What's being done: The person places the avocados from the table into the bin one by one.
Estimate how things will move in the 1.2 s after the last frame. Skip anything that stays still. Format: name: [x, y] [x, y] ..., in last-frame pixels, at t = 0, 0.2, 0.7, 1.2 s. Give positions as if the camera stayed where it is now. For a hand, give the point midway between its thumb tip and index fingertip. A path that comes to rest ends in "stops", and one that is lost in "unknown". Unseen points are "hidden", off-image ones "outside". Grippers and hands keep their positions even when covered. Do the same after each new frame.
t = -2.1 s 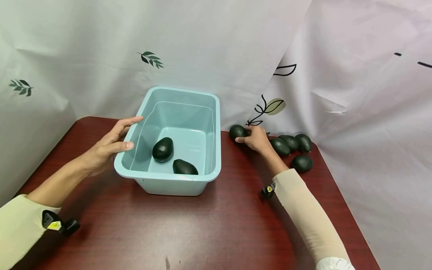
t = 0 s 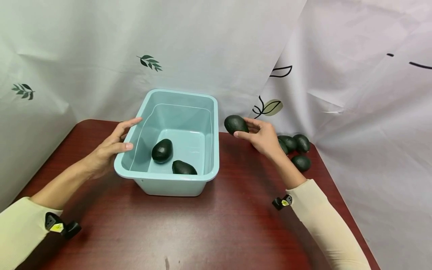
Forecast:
dark green avocado: [236, 125] [236, 123] [234, 119] [232, 115]
right hand: [236, 126] [237, 124] [234, 120] [232, 115]

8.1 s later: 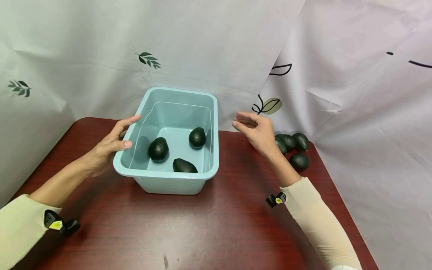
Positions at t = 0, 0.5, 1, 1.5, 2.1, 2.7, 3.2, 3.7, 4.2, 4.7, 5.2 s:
dark green avocado: [259, 138] [259, 138] [259, 138] [259, 138] [259, 138] [255, 136] [254, 136] [254, 137] [252, 137] [251, 137] [248, 132]
right hand: [232, 119] [238, 119] [245, 122] [253, 124] [256, 134] [251, 133] [250, 139] [253, 135] [253, 136] [251, 136] [248, 132]

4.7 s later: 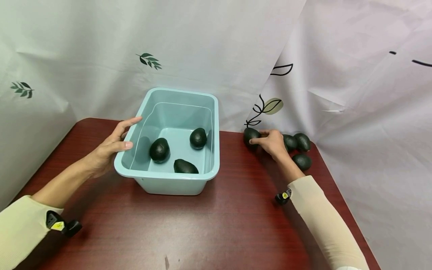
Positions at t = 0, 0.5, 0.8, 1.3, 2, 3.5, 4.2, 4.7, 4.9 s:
dark green avocado: [252, 138] [249, 133] [246, 132] [244, 130] [241, 124] [234, 113] [226, 107] [217, 106] [214, 106]
right hand: [252, 136] [249, 133] [247, 132] [245, 131] [243, 126] [236, 114] [228, 108] [219, 107] [216, 108]

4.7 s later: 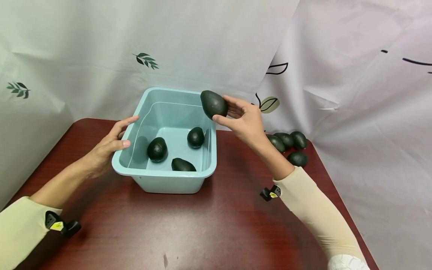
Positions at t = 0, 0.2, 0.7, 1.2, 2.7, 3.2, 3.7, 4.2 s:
dark green avocado: [214, 105] [211, 105] [204, 106] [196, 116] [169, 160] stops
right hand: [216, 106] [212, 106] [205, 106] [201, 104] [223, 116] [232, 124] [244, 131] [254, 133]

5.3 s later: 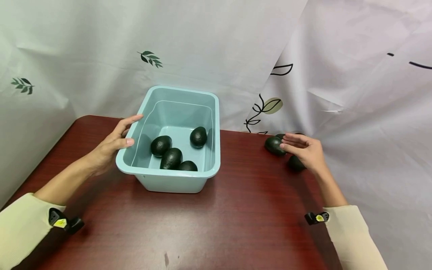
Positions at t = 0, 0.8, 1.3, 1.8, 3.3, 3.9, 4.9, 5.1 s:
dark green avocado: [297, 163] [297, 163] [297, 163] [299, 161] [299, 161] [299, 155] [291, 147] [288, 146]
right hand: [282, 141] [293, 152] [297, 157] [296, 160] [300, 161] [301, 156] [291, 147] [288, 146]

